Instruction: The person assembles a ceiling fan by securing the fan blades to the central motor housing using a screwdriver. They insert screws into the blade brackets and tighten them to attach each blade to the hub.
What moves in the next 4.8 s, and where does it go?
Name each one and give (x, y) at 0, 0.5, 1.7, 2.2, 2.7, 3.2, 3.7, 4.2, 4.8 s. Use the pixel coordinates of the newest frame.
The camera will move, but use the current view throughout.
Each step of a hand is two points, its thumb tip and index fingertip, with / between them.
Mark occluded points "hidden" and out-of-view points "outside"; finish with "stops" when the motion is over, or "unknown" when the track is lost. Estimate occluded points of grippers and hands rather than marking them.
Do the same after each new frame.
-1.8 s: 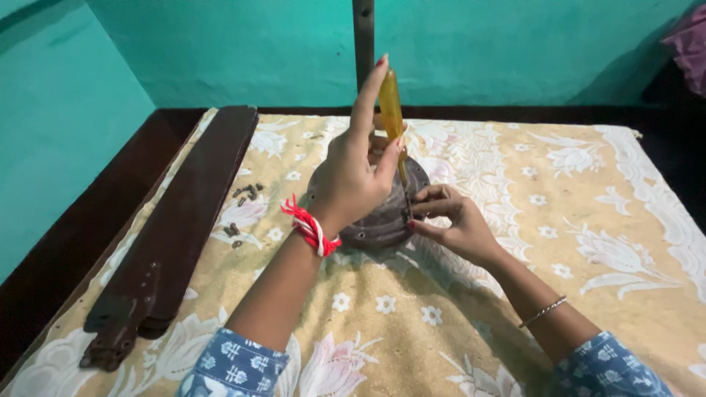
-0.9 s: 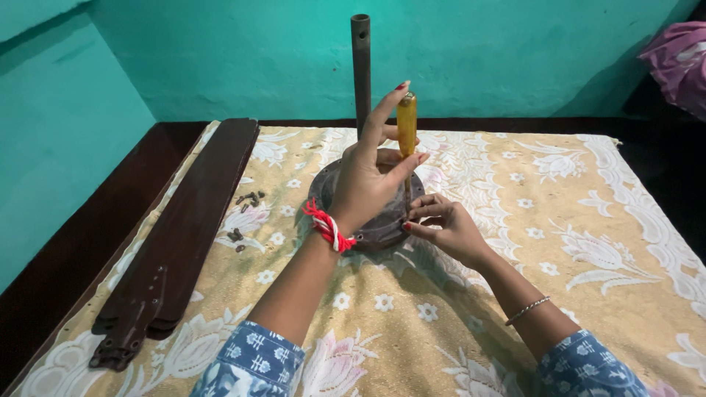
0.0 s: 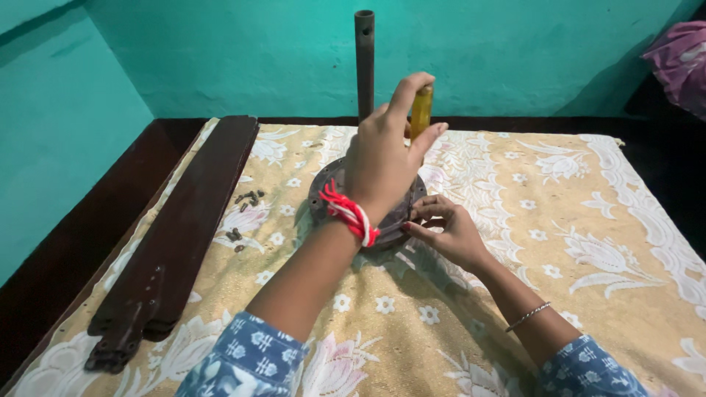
yellow-handled screwdriver: (418, 138) (425, 139) (426, 149) (428, 143) (431, 135) (430, 137) (430, 147) (429, 139) (430, 137)
left hand: (442, 126)/(427, 76) (452, 106)/(452, 61) (453, 112)/(461, 72) (454, 120)/(448, 82) (451, 113)/(455, 73) (456, 115)/(445, 84) (454, 104)/(456, 78) (454, 118)/(442, 84) (457, 115)/(443, 87)

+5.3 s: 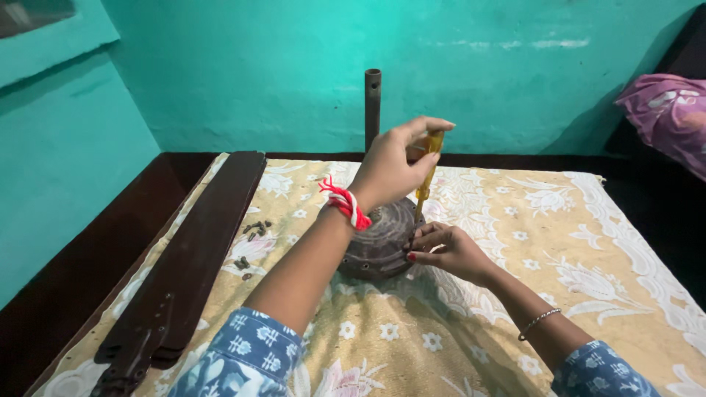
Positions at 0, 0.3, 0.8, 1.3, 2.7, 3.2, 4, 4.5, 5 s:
yellow-handled screwdriver: (426, 179) (426, 185) (423, 180) (419, 178) (398, 196) hidden hidden (443, 175) (431, 183)
left hand: (445, 158)/(458, 124) (444, 156)/(452, 121) (442, 152)/(438, 128) (444, 151)/(446, 121) (381, 119)/(387, 161) (397, 129)/(413, 147) (485, 159)/(463, 185) (432, 165)/(413, 146) (414, 231)/(411, 217)
right hand: (413, 257)/(409, 252) (414, 256)/(416, 251) (416, 255)/(410, 247) (415, 255)/(411, 248) (409, 258)/(403, 249) (413, 258)/(404, 249) (401, 258)/(396, 251) (435, 172)/(416, 144) (443, 176)/(427, 166)

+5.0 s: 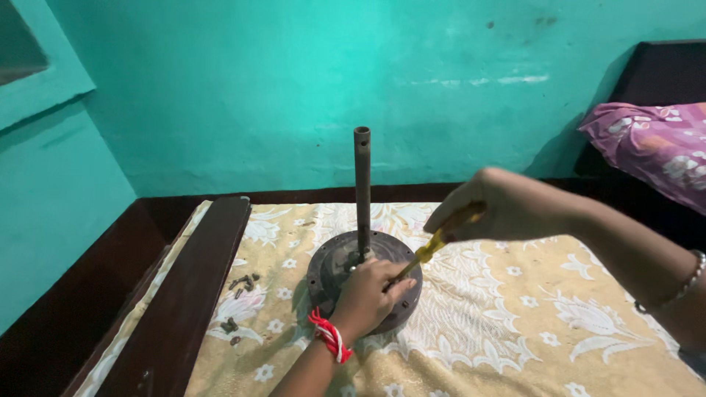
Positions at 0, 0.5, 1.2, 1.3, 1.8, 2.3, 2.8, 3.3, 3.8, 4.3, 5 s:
yellow-handled screwdriver: (432, 245) (438, 255) (429, 255) (430, 254) (420, 251) (422, 249) (418, 252) (422, 250) (420, 252) (416, 254) (415, 255)
left hand: (415, 289)/(410, 271) (427, 289)/(423, 278) (422, 293)/(419, 284) (420, 291)/(417, 283) (419, 289)/(416, 286) (419, 296)/(414, 280) (419, 299)/(415, 286) (419, 295)/(415, 283) (420, 296)/(415, 288) (420, 299)/(415, 292) (423, 305)/(409, 289)
right hand: (445, 238)/(426, 226) (439, 264)/(435, 255) (432, 259)/(429, 248) (435, 256)/(430, 247) (432, 261)/(421, 250) (433, 260)/(419, 244) (428, 262)/(417, 248) (433, 261)/(420, 245) (431, 264)/(416, 249) (429, 264)/(414, 251) (411, 251)/(421, 246)

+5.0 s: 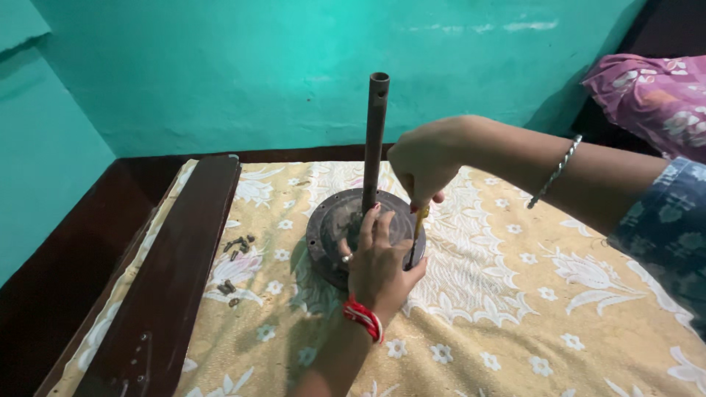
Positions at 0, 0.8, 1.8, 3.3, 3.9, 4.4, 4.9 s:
yellow-handled screwdriver: (421, 215) (489, 195) (468, 295) (461, 293) stops
round fan motor housing with downrod: (365, 237) (374, 259) (377, 249) (374, 235) (374, 232) (382, 233) (374, 238)
left hand: (426, 265)/(412, 250) (437, 239)/(404, 200) (380, 222)/(363, 201) (367, 242)/(318, 215) (346, 237)/(341, 231) (343, 240)/(343, 241) (318, 241)/(319, 246)
right hand: (419, 211)/(428, 206) (507, 199)/(496, 185) (452, 279)/(454, 268) (420, 215)/(413, 228) (420, 216)/(416, 230) (429, 226)/(420, 234) (425, 222)/(439, 206)

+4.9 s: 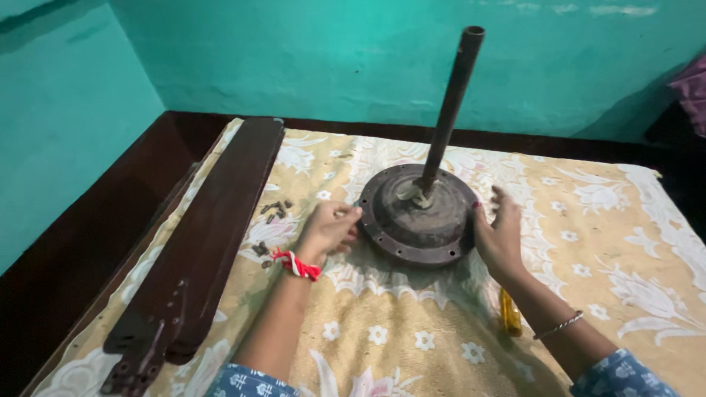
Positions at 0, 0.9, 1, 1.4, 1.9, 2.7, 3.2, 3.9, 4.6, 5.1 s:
small dark screw: hidden hidden hidden hidden hidden (266, 260) (266, 258) hidden hidden (447, 211)
left hand: (359, 210)/(358, 216) (251, 206)/(224, 193) (251, 207)/(222, 191) (253, 208)/(235, 193) (253, 211)/(235, 190) (255, 210)/(237, 191) (254, 212)/(238, 192) (286, 188)/(264, 170) (393, 172)/(385, 156) (395, 206)/(393, 194)
right hand: (476, 203)/(493, 187) (271, 233)/(260, 224) (268, 234)/(259, 228) (266, 242)/(264, 234) (263, 263)/(262, 252) (271, 269)/(269, 253) (274, 266)/(269, 258) (312, 216)/(308, 206) (451, 212)/(439, 203) (459, 215)/(451, 207)

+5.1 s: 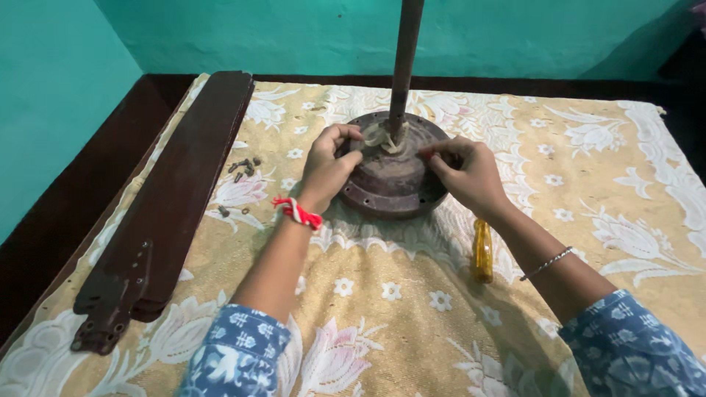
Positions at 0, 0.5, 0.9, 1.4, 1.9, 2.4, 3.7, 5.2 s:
yellow-handled screwdriver: (482, 237) (482, 237) (482, 237) (482, 237) (482, 237) (482, 237) (482, 237) (486, 204)
small dark screw: (419, 154) (422, 152) (433, 176) (437, 175) (435, 178) hidden (415, 183) hidden
left hand: (364, 151)/(362, 138) (379, 152)/(367, 150) (422, 185)/(423, 180) (410, 191)/(418, 188) (402, 201)/(418, 194) (403, 161)/(412, 154) (402, 122)/(390, 115) (471, 177)/(494, 169)
right hand: (432, 158)/(424, 151) (430, 157)/(425, 151) (439, 179)/(438, 176) (438, 181)/(437, 176) (437, 182)/(437, 178) (452, 160)/(439, 140) (423, 191)/(420, 180) (495, 182)/(494, 177)

